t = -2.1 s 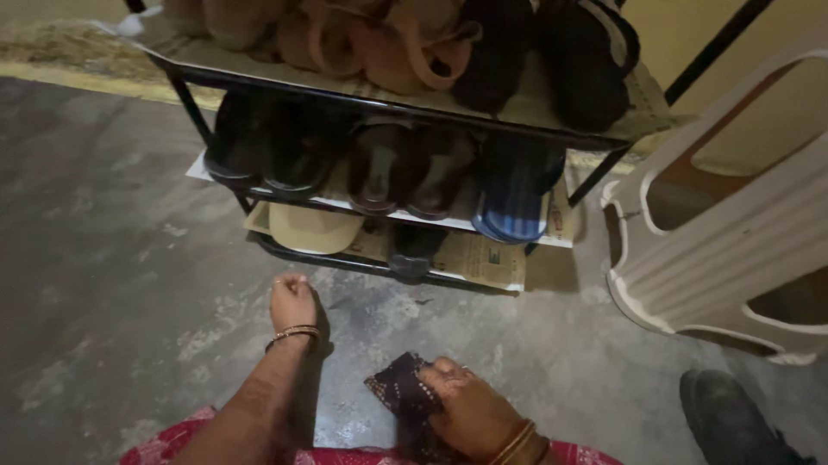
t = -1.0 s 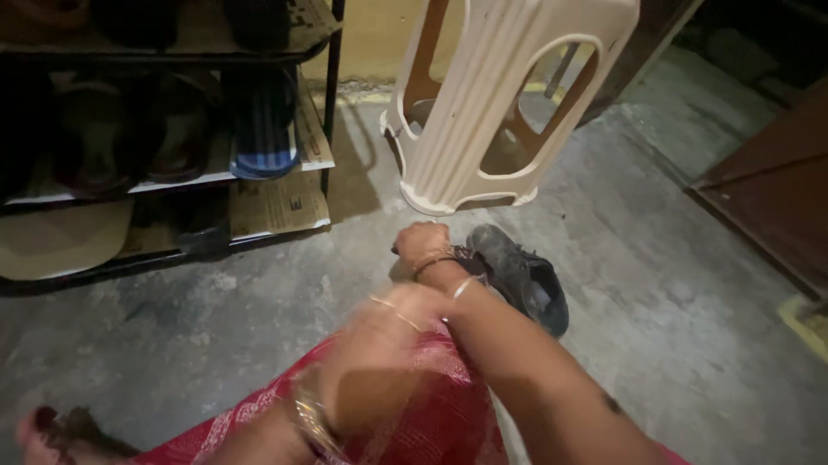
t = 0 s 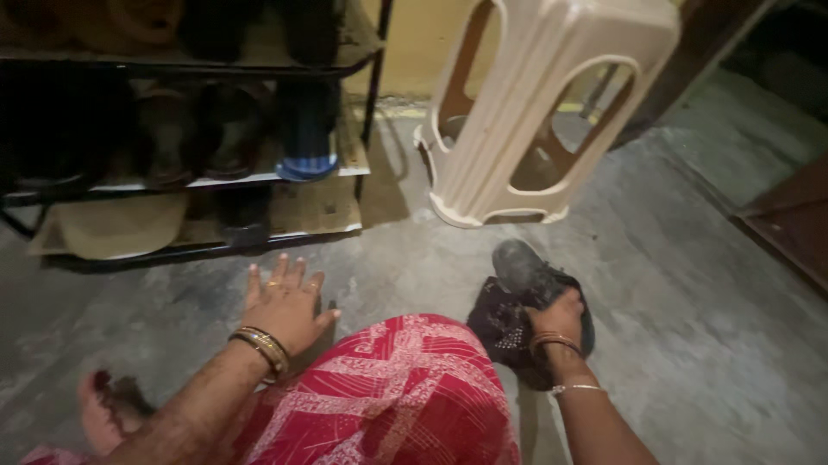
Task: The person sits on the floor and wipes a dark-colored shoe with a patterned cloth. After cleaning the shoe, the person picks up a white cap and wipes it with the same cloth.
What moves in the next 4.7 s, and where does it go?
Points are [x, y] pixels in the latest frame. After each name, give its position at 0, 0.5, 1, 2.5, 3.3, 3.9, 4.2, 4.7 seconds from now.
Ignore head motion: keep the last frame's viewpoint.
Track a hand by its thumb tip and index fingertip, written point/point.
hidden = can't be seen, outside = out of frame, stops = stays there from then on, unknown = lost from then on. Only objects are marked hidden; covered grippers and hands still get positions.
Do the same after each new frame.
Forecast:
dark grey shoe: [537, 287] [451, 264] [279, 294] [246, 325] [258, 334] [292, 345] stops
dark patterned cloth: [502, 325] [452, 296] [298, 320] [428, 273] [373, 307] [282, 270] [340, 311] [345, 303]
left hand: [335, 315]/[318, 274] [330, 305]/[307, 258] [266, 338]/[227, 288] [210, 356]/[216, 342] [273, 417]/[266, 384] [272, 415]/[275, 398] [232, 415]/[237, 380] [233, 408]/[251, 357]
right hand: [527, 309]/[565, 292] [464, 270]/[469, 255] [304, 288]/[308, 265] [436, 243]/[438, 221] [365, 295]/[363, 275] [286, 298]/[272, 291] [325, 279]/[324, 263] [353, 316]/[341, 310]

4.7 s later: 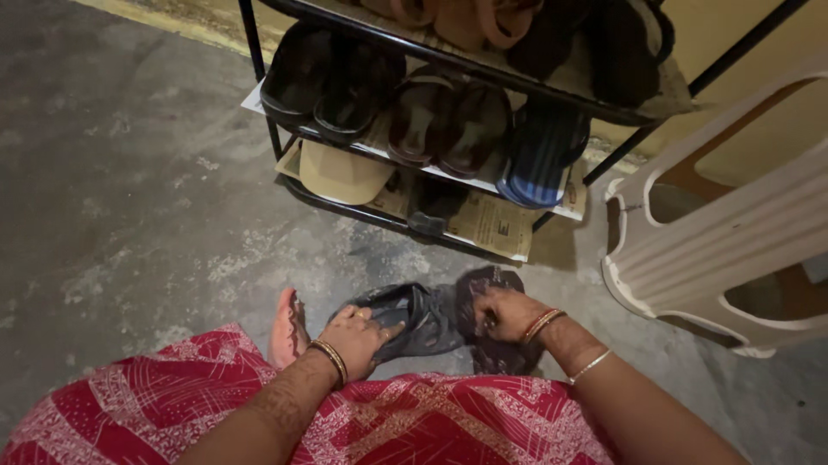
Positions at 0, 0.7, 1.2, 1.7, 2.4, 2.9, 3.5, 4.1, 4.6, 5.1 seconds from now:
dark grey shoe: [414, 320] [415, 322] [420, 334] [412, 351] [401, 352] [429, 338] [419, 337] [404, 337] [388, 313] [373, 306]
dark patterned cloth: [492, 316] [475, 320] [470, 316] [401, 305] [396, 303] [495, 316] [452, 307] [439, 297] [446, 285] [428, 275]
left hand: [372, 360]/[400, 324] [383, 368]/[399, 332] [391, 367]/[408, 353] [391, 368]/[391, 361] [391, 364]/[404, 356] [394, 366]/[401, 360] [388, 365]/[400, 358] [383, 370]/[405, 354] [293, 275]/[295, 259] [371, 299]/[356, 274]
right hand: [496, 333]/[485, 321] [484, 302]/[484, 274] [466, 293]/[465, 273] [412, 333]/[405, 308] [389, 335]/[394, 307] [502, 323]/[501, 294] [463, 316]/[464, 291] [430, 316]/[435, 292] [470, 303]/[472, 273] [421, 314]/[420, 280]

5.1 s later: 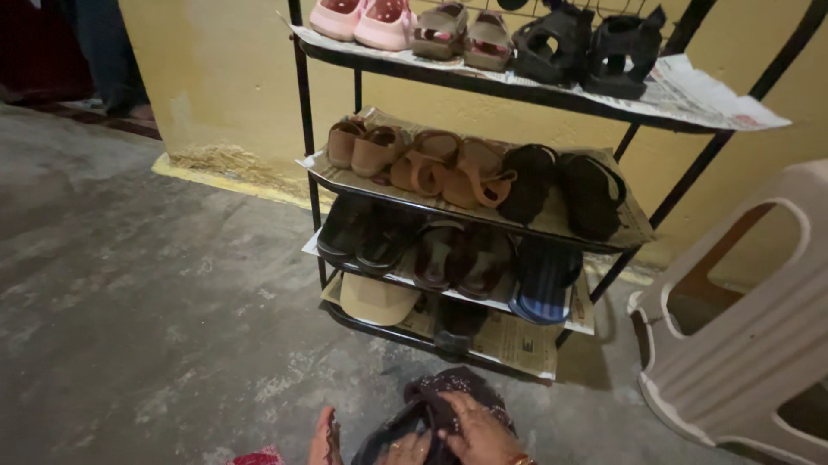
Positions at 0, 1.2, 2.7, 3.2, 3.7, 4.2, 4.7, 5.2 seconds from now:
dark grey shoe: [404, 430] [414, 428] hidden hidden hidden [412, 402] [429, 423] [427, 426]
dark patterned cloth: [453, 393] [455, 392] [464, 382] [463, 381] [464, 367] [461, 377] [474, 430] [477, 455]
left hand: [401, 421]/[386, 394] [442, 462]/[420, 416] unknown
right hand: [449, 435]/[446, 398] [470, 434]/[458, 390] [471, 393]/[471, 368] [488, 372]/[493, 360] [492, 361]/[489, 347] [458, 414]/[461, 404] [474, 451]/[484, 414] [486, 433]/[492, 403]

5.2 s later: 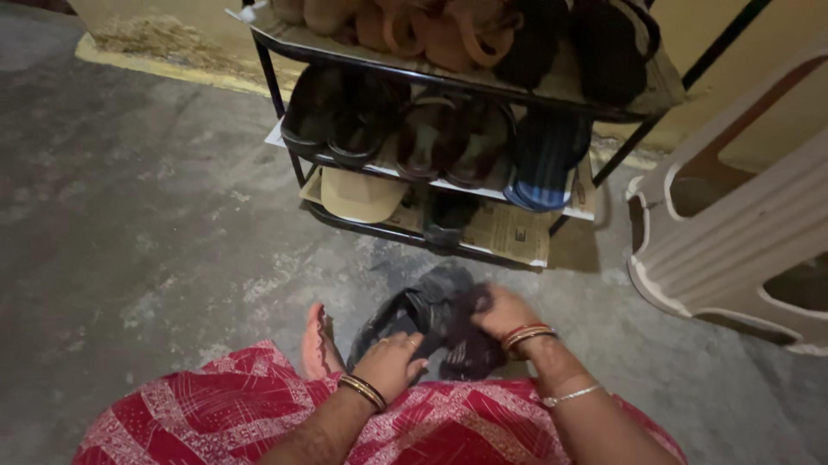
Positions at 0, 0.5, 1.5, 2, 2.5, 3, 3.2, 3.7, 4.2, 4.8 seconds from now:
dark grey shoe: [417, 316] [423, 328] [400, 335] [422, 325] [410, 318] [411, 297] [411, 295] [415, 327] [400, 338] [430, 342]
dark patterned cloth: [466, 338] [487, 307] [406, 307] [506, 319] [467, 329] [391, 359] [387, 361] [508, 286] [478, 309] [472, 316]
left hand: [423, 362]/[418, 339] [424, 383]/[428, 368] [419, 370]/[425, 354] [419, 370]/[419, 347] [416, 347]/[414, 331] [384, 303]/[396, 307] [384, 300]/[393, 304] [416, 376]/[426, 365] [428, 387]/[438, 376] [425, 382]/[436, 379]
right hand: [475, 319]/[481, 292] [489, 288]/[492, 260] [402, 299]/[405, 282] [502, 286]/[516, 275] [461, 316]/[473, 290] [379, 384]/[383, 347] [403, 368]/[404, 338] [507, 275]/[526, 260] [397, 321]/[399, 300] [468, 321]/[466, 296]

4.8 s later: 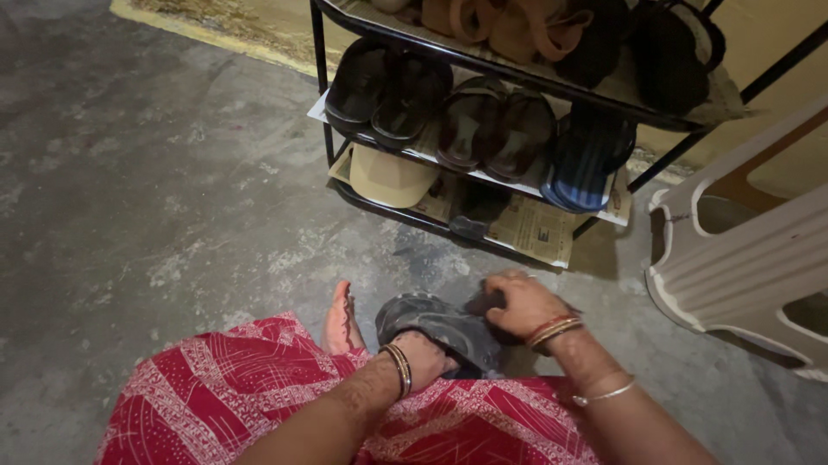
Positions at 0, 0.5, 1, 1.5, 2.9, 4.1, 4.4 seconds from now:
dark grey shoe: [446, 332] [463, 331] [444, 336] [459, 333] [437, 318] [428, 296] [425, 297]
dark patterned cloth: [494, 310] [459, 309] [483, 300] [545, 319] [492, 285] [489, 283] [485, 321]
left hand: [440, 369]/[449, 368] [452, 364]/[467, 349] [431, 371]/[437, 369] [428, 371]/[438, 369] [427, 356]/[450, 353] [425, 338]/[432, 307] [427, 338]/[429, 301]
right hand: [491, 314]/[490, 290] [416, 329]/[414, 304] [495, 329]/[488, 295] [538, 304]/[547, 279] [491, 289]/[492, 268] [477, 302]/[472, 275] [469, 314]/[474, 288]

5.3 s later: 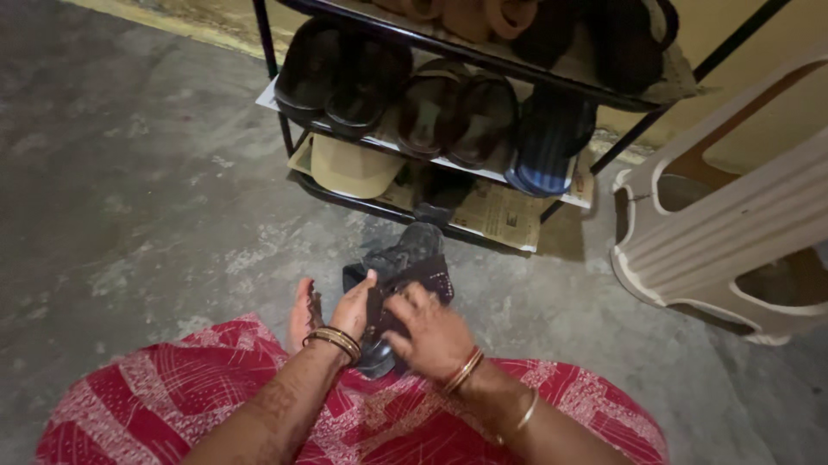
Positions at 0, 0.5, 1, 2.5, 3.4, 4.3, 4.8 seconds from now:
dark grey shoe: [391, 278] [394, 290] [399, 294] [413, 295] [415, 308] [408, 303] [398, 296]
dark patterned cloth: [417, 284] [413, 304] [418, 310] [452, 310] [455, 308] [452, 320] [430, 314]
left hand: [370, 273]/[390, 279] [379, 277]/[395, 278] [400, 292]/[409, 284] [428, 358]/[423, 335] [385, 379]/[389, 326] [397, 375]/[392, 328] [395, 342]/[399, 322]
right hand: [398, 328]/[396, 299] [407, 329]/[407, 301] [416, 308]/[416, 279] [450, 286]/[451, 267] [452, 286]/[452, 267] [448, 284]/[455, 267] [423, 325]/[427, 303]

